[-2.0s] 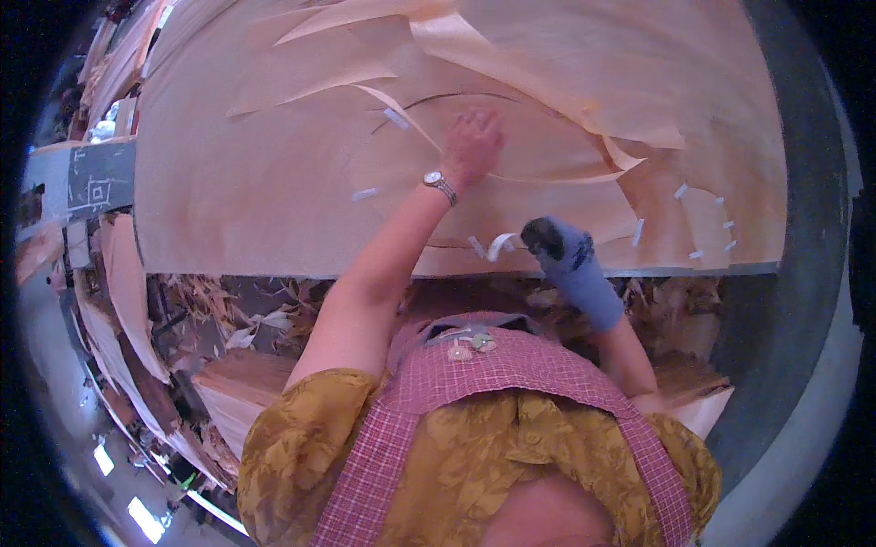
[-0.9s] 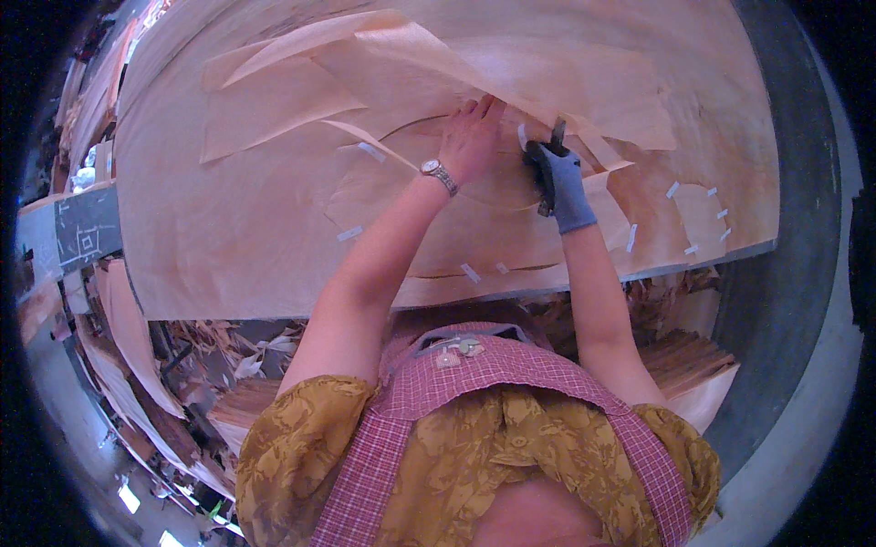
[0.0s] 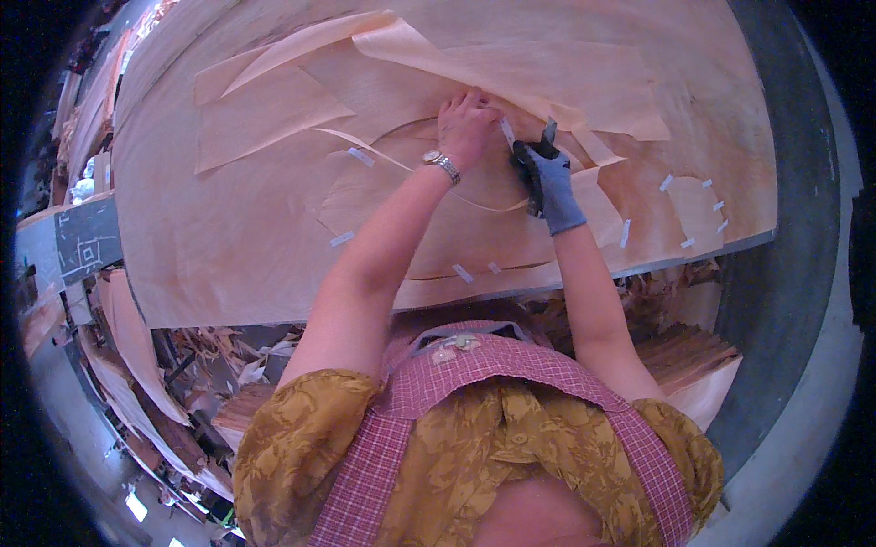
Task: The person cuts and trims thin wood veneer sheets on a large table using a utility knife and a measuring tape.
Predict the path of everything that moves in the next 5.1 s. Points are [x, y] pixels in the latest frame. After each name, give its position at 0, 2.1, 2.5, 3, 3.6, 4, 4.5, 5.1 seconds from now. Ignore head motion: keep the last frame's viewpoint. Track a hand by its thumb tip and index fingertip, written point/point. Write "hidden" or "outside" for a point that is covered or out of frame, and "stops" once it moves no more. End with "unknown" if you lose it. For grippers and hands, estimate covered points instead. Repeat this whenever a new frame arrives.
utility knife: [546, 139] [474, 106] [651, 196] [658, 229] [618, 215] [568, 201] [348, 205] [438, 140]
curled veneer offcut sheet: [404, 79] [404, 79] [404, 79] [404, 79] [404, 79] [372, 167] [309, 243] [329, 256]
large veneer sheet: [445, 157] [445, 157] [414, 143] [412, 138] [390, 150] stops
short white tape strip: [508, 133] [463, 113] [468, 114] [468, 114] [468, 114] hidden hidden hidden
left hand: [492, 125]/[500, 116] [433, 120]/[439, 107] [276, 206]/[253, 197] [302, 245]/[273, 234] [299, 207]/[271, 182] [279, 161]/[280, 145] [135, 247]/[138, 239] [315, 260]/[300, 239]
right hand: [520, 144]/[518, 141] [470, 116]/[484, 111] [648, 196]/[658, 182] [654, 234]/[664, 216] [570, 221]/[576, 197] [560, 193]/[566, 175] [348, 215]/[338, 187] [449, 136]/[442, 124]

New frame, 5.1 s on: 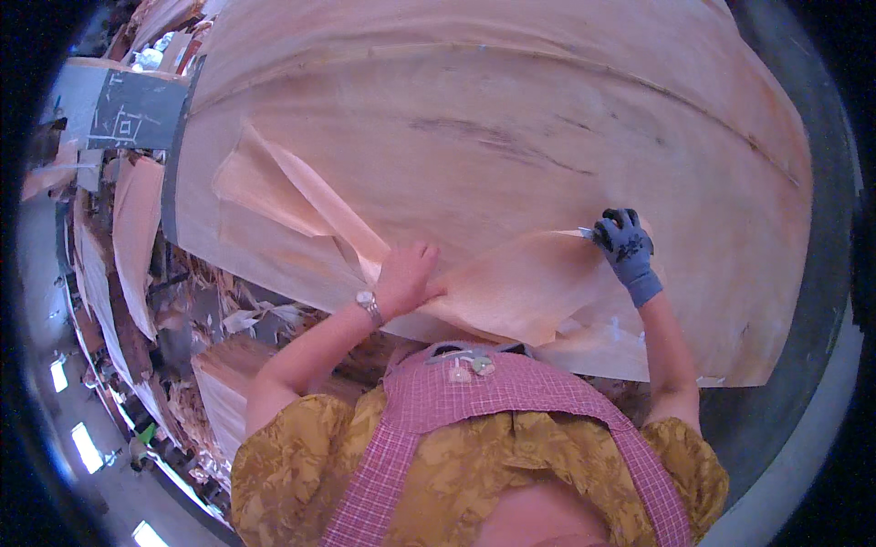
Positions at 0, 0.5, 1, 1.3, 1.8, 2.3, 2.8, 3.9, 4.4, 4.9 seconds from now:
utility knife: [591, 234] [625, 196] [593, 103] [453, 116] [434, 122] [618, 190] [437, 108] [584, 193] [549, 198] [567, 154]
curled veneer offcut sheet: [438, 280] [411, 211] [431, 139] [411, 135] [413, 156] [438, 152] [426, 157] [438, 168] [442, 173] [402, 191]
left hand: [443, 288]/[434, 260] [392, 195]/[391, 192] [397, 86]/[399, 85] [393, 87]/[400, 85] [420, 118]/[418, 99] [448, 125]/[416, 96] [452, 130]/[406, 81] [439, 135]/[410, 87] [407, 145]/[424, 105] [320, 139]/[326, 134]
right hand: [601, 236]/[601, 223] [614, 207]/[625, 198] [590, 117]/[592, 99] [463, 134]/[468, 126] [450, 138]/[451, 124] [625, 196]/[624, 193] [449, 113]/[449, 110] [588, 199]/[593, 189] [551, 213]/[553, 206] [564, 165]/[563, 162]

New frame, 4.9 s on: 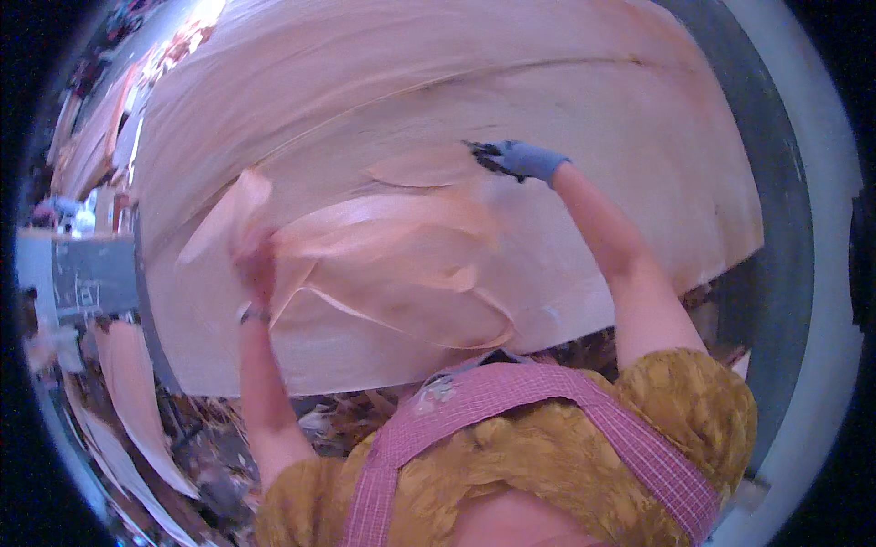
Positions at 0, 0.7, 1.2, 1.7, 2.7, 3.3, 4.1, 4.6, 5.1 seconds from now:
utility knife: [478, 149] [465, 139] [471, 265] [348, 247] [66, 319] [79, 328] [223, 326] [417, 213] [411, 219]
curled veneer offcut sheet: [359, 253] [250, 266] [265, 274] [244, 279] stops
white tape strip: hidden hidden hidden [44, 351] [64, 290] [66, 345] [224, 248] [377, 191] [383, 197]
left hand: [268, 238]/[272, 232] [174, 355]/[183, 366] [228, 374]/[225, 338] [71, 342]/[73, 337] [112, 309]/[121, 294] [57, 340]/[62, 325] [201, 319]/[210, 314] [362, 155]/[353, 152] [372, 210]/[373, 182]
right hand: [479, 159]/[478, 158] [456, 146]/[457, 146] [460, 275]/[460, 260] [343, 248]/[342, 246] [68, 326]/[71, 325] [79, 336]/[81, 330] [197, 338]/[201, 294] [399, 217]/[396, 220] [406, 220]/[410, 219]

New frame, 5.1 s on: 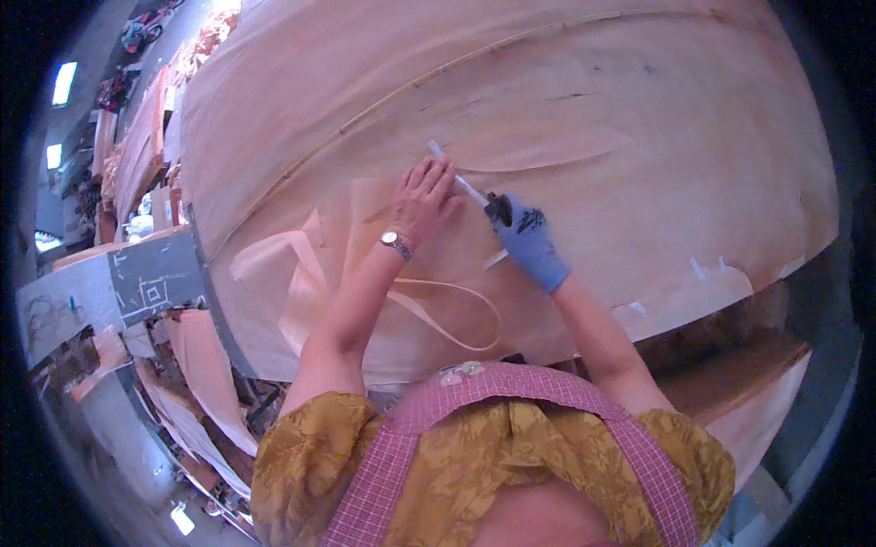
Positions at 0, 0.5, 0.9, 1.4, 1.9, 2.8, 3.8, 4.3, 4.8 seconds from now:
utility knife: [498, 208] [568, 141] [600, 144] [647, 153] [644, 154] [797, 191] [786, 224] [591, 264] [152, 368]
white tape strip: [468, 189] [539, 143] [576, 152] [636, 205] [645, 159] [800, 185] [802, 200] hidden hidden
left hand: [454, 197]/[453, 166] [531, 160]/[536, 128] [557, 167]/[566, 134] [591, 186]/[599, 146] [630, 184]/[640, 148] [781, 181]/[791, 170] [736, 228]/[741, 206] [438, 424]/[420, 418] [136, 420]/[134, 411]
right hand: [494, 210]/[497, 207] [551, 145]/[548, 153] [585, 152]/[599, 154] [633, 161]/[631, 161] [633, 164]/[635, 168] [792, 186]/[789, 189] [782, 221]/[778, 219] [574, 277]/[565, 264] [159, 381]/[150, 366]

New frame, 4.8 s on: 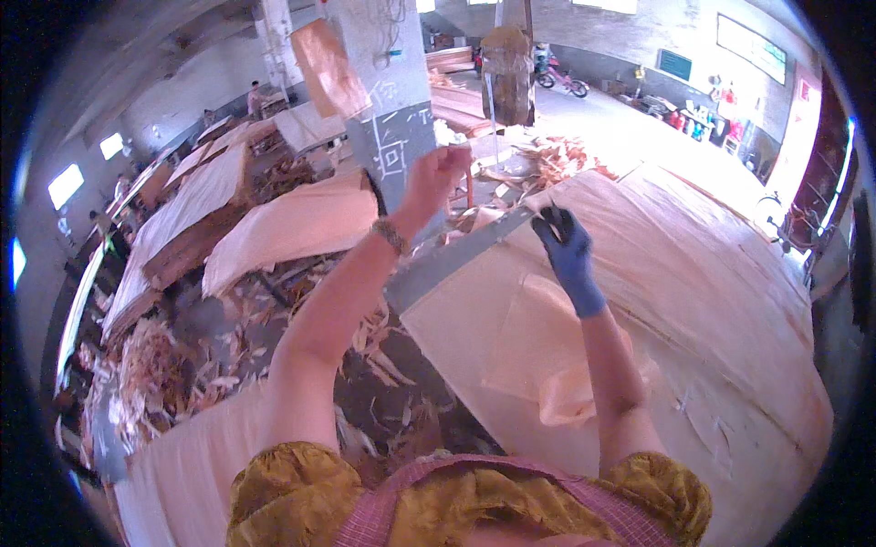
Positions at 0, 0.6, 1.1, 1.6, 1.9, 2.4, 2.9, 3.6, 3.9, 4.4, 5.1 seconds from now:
utility knife: [554, 219] [526, 104] [565, 32] [591, 25] [606, 20] [600, 23] [599, 27] [588, 13] [582, 10] [603, 9] [639, 19]
long white perforated tape: [493, 123] [522, 118] [551, 119] [561, 122] [568, 123] [551, 119] [536, 118] [540, 119] [534, 113] [542, 118] [566, 128]
yellow sponge: [508, 44] [508, 44] [540, 41] [565, 46] [567, 33] [564, 37] [569, 37] [555, 27] [554, 22] [569, 21] [598, 19]
left hand: [466, 159]/[464, 158] [527, 27]/[535, 33] [541, 29]/[546, 33] [544, 33]/[550, 32] [556, 41]/[560, 33] [557, 37]/[558, 33] [547, 27]/[547, 31] [545, 33]/[556, 34] [531, 28]/[539, 22] [537, 90]/[531, 103] [564, 106]/[556, 115]
right hand: [538, 223]/[546, 213] [505, 106]/[508, 106] [551, 42]/[572, 30] [577, 40]/[585, 47] [588, 26]/[592, 28] [583, 26]/[595, 31] [583, 33]/[584, 34] [573, 18]/[575, 15] [570, 15]/[569, 13] [590, 14]/[588, 12] [626, 18]/[625, 14]

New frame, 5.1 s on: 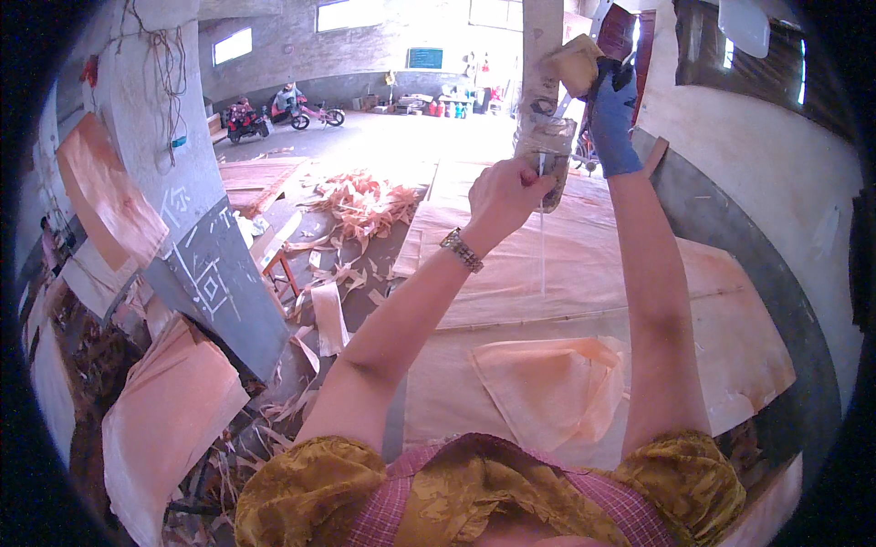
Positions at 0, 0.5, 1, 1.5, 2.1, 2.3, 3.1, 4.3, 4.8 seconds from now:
utility knife: [623, 71] [604, 73] [537, 54] [525, 67] [597, 68] [611, 83] [538, 59] [564, 324] [536, 412]
long white perforated tape: [542, 205] [525, 202] [494, 201] [496, 205] [502, 202] [514, 205] [499, 212] [477, 248] [448, 284]
yellow sponge: [576, 66] [564, 79] [495, 79] [501, 88] [563, 63] [578, 82] [508, 95] [502, 127] hidden
left hand: [552, 183]/[528, 191] [529, 177]/[518, 185] [484, 156]/[482, 167] [493, 163]/[484, 173] [507, 169]/[499, 181] [503, 179]/[498, 190] [498, 180]/[490, 194] [483, 236]/[470, 241] [453, 306]/[448, 313]
right hand: [604, 67]/[601, 61] [594, 71]/[578, 68] [521, 57]/[509, 54] [517, 71]/[516, 67] [547, 47]/[541, 39] [571, 72]/[558, 65] [527, 76]/[527, 63] [555, 326]/[548, 311] [533, 416]/[536, 404]

